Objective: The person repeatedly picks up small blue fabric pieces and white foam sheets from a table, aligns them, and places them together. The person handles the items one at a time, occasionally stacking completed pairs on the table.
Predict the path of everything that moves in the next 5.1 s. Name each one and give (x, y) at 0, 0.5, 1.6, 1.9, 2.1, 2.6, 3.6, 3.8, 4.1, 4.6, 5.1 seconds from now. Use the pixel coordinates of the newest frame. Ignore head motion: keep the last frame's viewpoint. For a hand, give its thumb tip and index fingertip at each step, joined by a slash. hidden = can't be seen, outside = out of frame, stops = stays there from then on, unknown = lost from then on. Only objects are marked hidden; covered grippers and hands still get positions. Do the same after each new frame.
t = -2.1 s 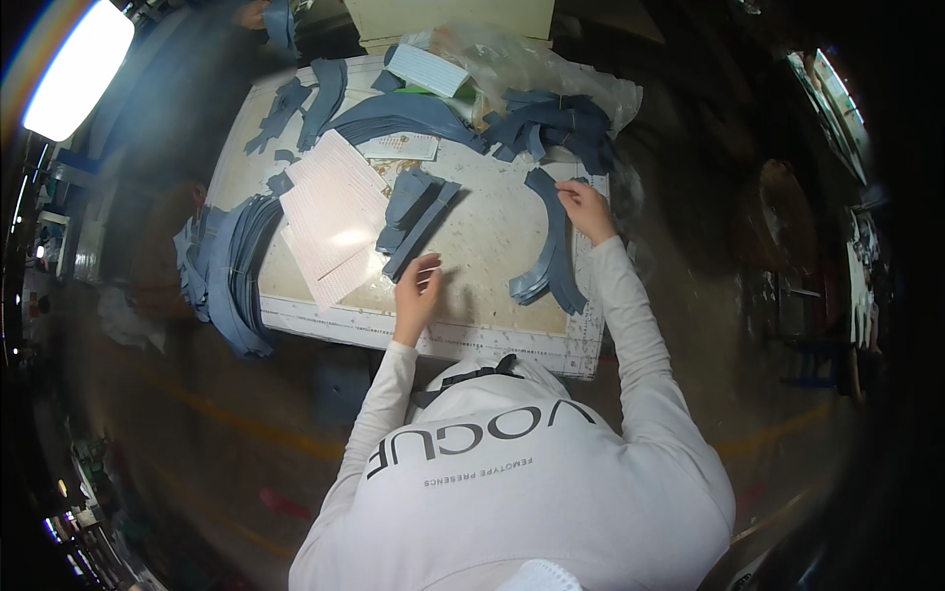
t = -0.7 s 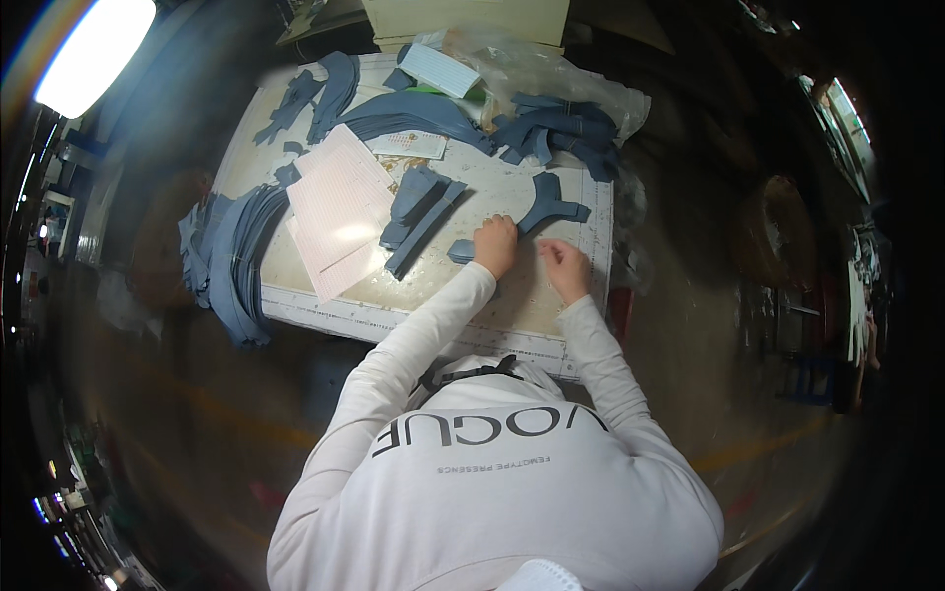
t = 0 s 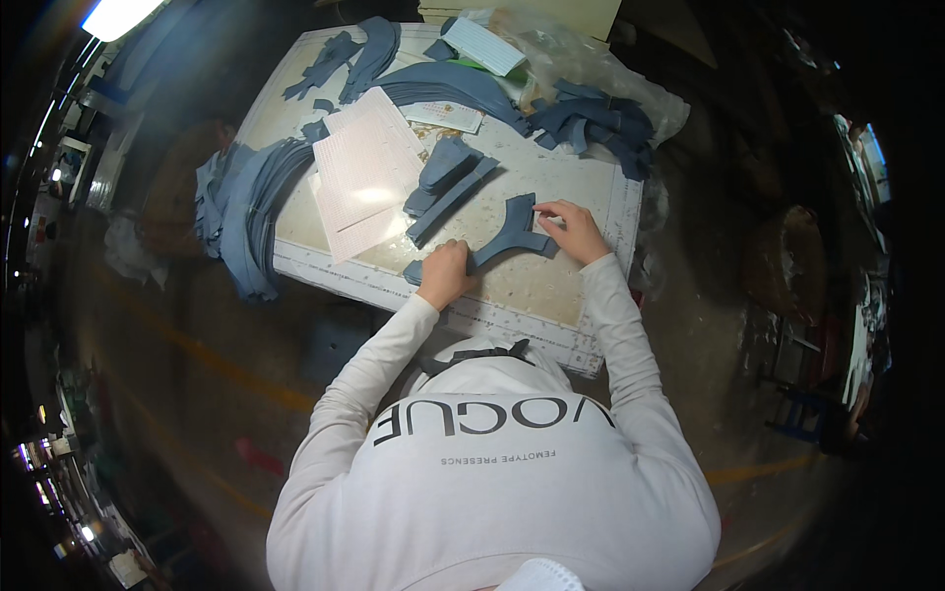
stack of curved blue fabric pieces: (478, 259) (488, 249) (465, 256) (454, 260) (453, 257) (524, 213) stops
pale pink sticker sheet: (362, 226) (362, 226) (362, 226) (352, 217) (352, 212) (367, 255) (477, 278) (473, 274) (471, 275) (475, 274) (476, 283)
left hand: (472, 277)/(461, 257) (486, 269)/(476, 250) (314, 176)/(282, 179) (359, 229)/(310, 219) (351, 226)/(324, 223) (335, 254)/(332, 246) (478, 236)/(480, 227) (479, 242)/(479, 236) (470, 240)/(468, 232) (453, 247)/(455, 235) (463, 250)/(460, 247)
right hand: (541, 222)/(538, 210) (522, 246)/(507, 229) (507, 248)/(501, 221) (481, 276)/(472, 255) (480, 277)/(471, 258) (508, 247)/(508, 201) (493, 231)/(498, 195) (494, 234)/(496, 227) (505, 225)/(509, 225) (508, 229)/(510, 227) (504, 232)/(505, 220)

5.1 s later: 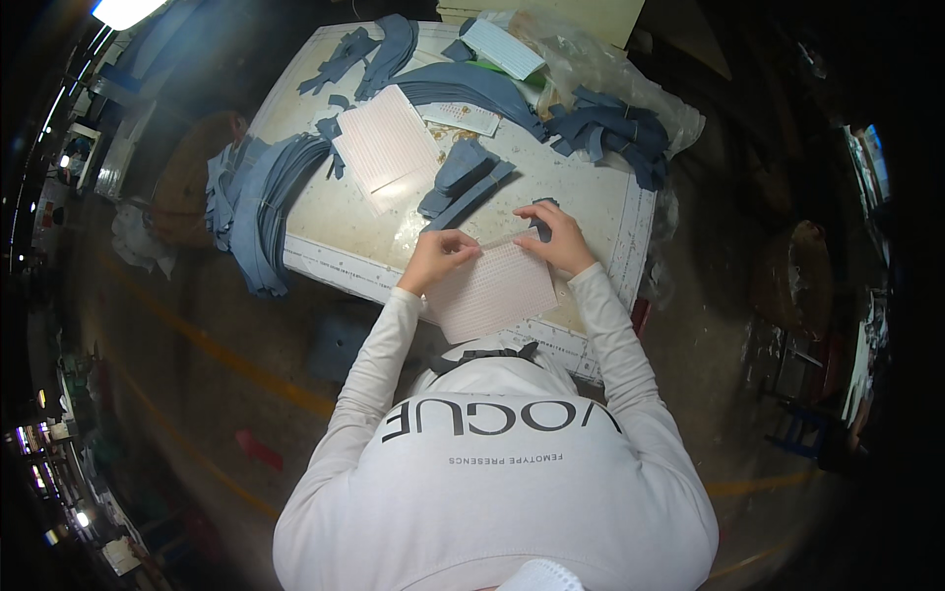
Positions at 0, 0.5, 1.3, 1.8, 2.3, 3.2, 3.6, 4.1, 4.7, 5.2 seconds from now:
left hand: (476, 253)/(473, 250) (472, 251)/(469, 249) (452, 253)/(450, 251) (457, 253)/(453, 250) (473, 247)/(468, 243) (465, 240)/(463, 241) (471, 245)/(468, 242) (488, 235)/(485, 236) (486, 242)/(482, 245) (487, 242)/(487, 245)
right hand: (518, 237)/(520, 225) (486, 247)/(491, 242) (466, 245)/(470, 239) (479, 221)/(483, 219) (488, 235)/(488, 233) (516, 216)/(515, 192) (518, 234)/(517, 201) (506, 234)/(507, 208) (516, 233)/(518, 227) (510, 240)/(502, 210)

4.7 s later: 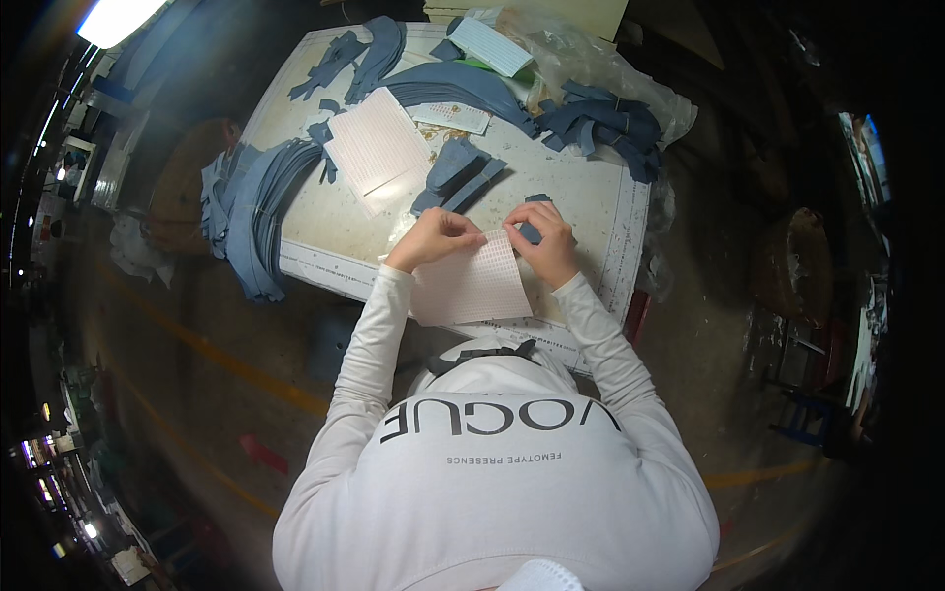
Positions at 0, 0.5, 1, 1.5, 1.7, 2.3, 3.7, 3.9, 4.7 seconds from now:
stack of curved blue fabric pieces: (532, 232) (532, 232) (532, 232) (532, 232) (532, 232) (504, 247) (516, 232) stops
pale pink sticker sheet: (470, 278) (470, 279) (472, 282) (454, 270) (386, 233) (368, 226) stops
left hand: (480, 241)/(476, 244) (480, 241)/(481, 244) (480, 246)/(480, 247) (445, 226)/(446, 225) (345, 191)/(347, 186) (536, 245)/(544, 226) (533, 230)/(529, 221) (532, 235)/(532, 220) (539, 247)/(535, 221)
right hand: (509, 230)/(511, 225) (503, 238)/(493, 208) (497, 242)/(475, 210) (511, 222)/(521, 182) (553, 211)/(558, 189) (560, 241)/(565, 239) (537, 202)/(525, 191) (546, 197)/(525, 161) (567, 210)/(571, 183)

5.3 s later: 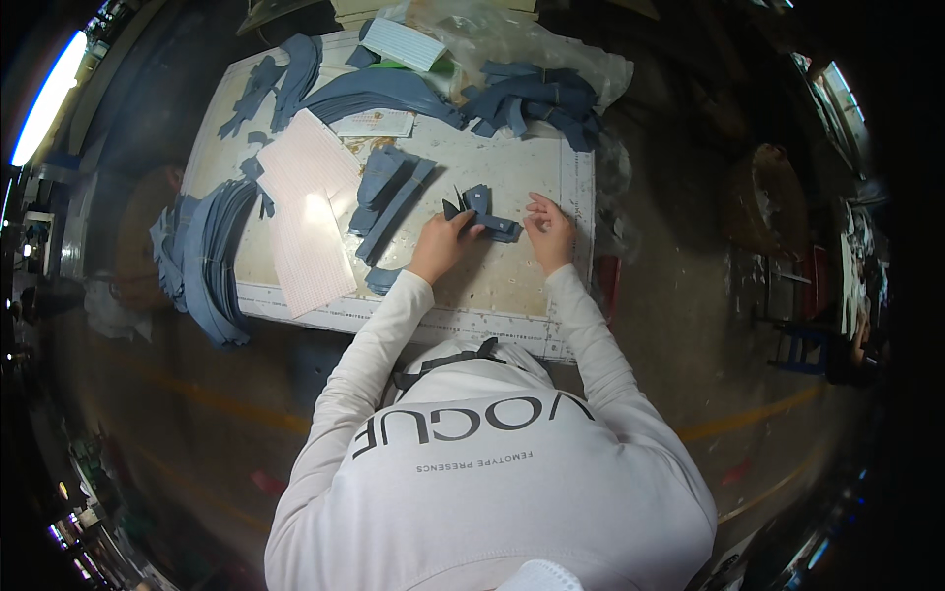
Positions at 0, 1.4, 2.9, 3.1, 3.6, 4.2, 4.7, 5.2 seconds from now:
right hand: (521, 220)/(526, 194) (483, 179)/(498, 172) (497, 221)/(499, 207) (490, 199)/(488, 183) (512, 228)/(506, 185) (478, 192)/(491, 166) (478, 196)/(476, 179) (537, 194)/(537, 183)

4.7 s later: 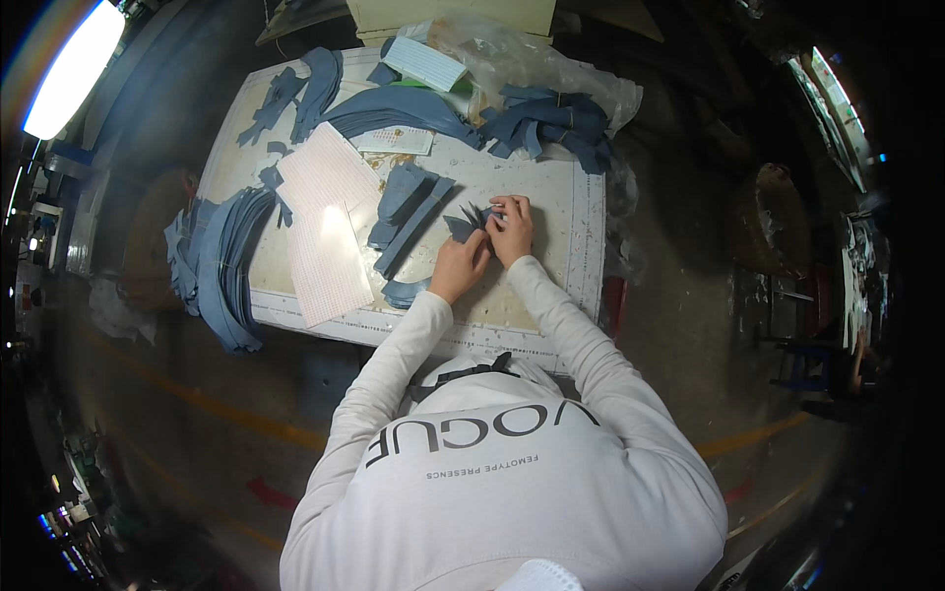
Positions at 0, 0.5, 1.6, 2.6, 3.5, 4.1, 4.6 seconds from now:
stack of curved blue fabric pieces: (455, 266) (452, 268) (455, 271) (509, 255) stops
pale pink sticker sheet: (329, 264) (329, 264) (329, 264) (329, 264) (339, 251) (411, 332) (403, 338)
thin bunch of curved blue fabric pieces: hidden hidden (488, 223) (540, 190) (528, 193) stops
left hand: (487, 249)/(486, 237) (483, 248)/(480, 232) (486, 246)/(467, 203) (301, 279)/(279, 274) (317, 254)/(303, 257) (402, 282)/(404, 269) (402, 285)/(405, 280)
right hand: (493, 220)/(492, 203) (550, 218)/(550, 208) (479, 235)/(482, 228) (591, 186)/(602, 177) (464, 228)/(456, 223) (449, 270)/(449, 256) (450, 265)/(446, 254)

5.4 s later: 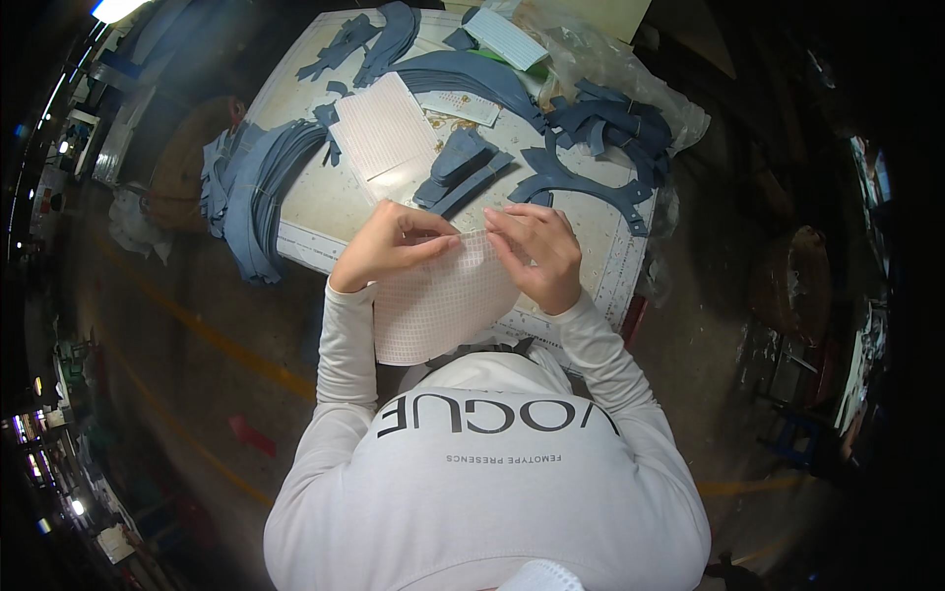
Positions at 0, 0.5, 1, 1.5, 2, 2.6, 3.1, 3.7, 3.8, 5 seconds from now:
stack of curved blue fabric pieces: (542, 199) (542, 199) (542, 199) (542, 199) (542, 199) (542, 199) (511, 245) stops
pale pink sticker sheet: (442, 295) (441, 297) (441, 301) (439, 301) (440, 298) (358, 200) stops
left hand: (448, 243)/(452, 240) (453, 246)/(456, 242) (457, 248)/(461, 241) (457, 251)/(461, 244) (446, 242)/(450, 238) (327, 196)/(311, 189) (537, 244)/(541, 226) (536, 244)/(534, 227) (534, 246)/(534, 228) (522, 232)/(533, 218)
right hand: (493, 237)/(488, 213) (489, 241)/(487, 203) (489, 242)/(485, 194) (486, 246)/(472, 209) (492, 234)/(506, 177) (574, 220)/(573, 217) (559, 242)/(563, 241) (548, 203)/(552, 202) (536, 198)/(541, 196) (564, 243)/(570, 217)

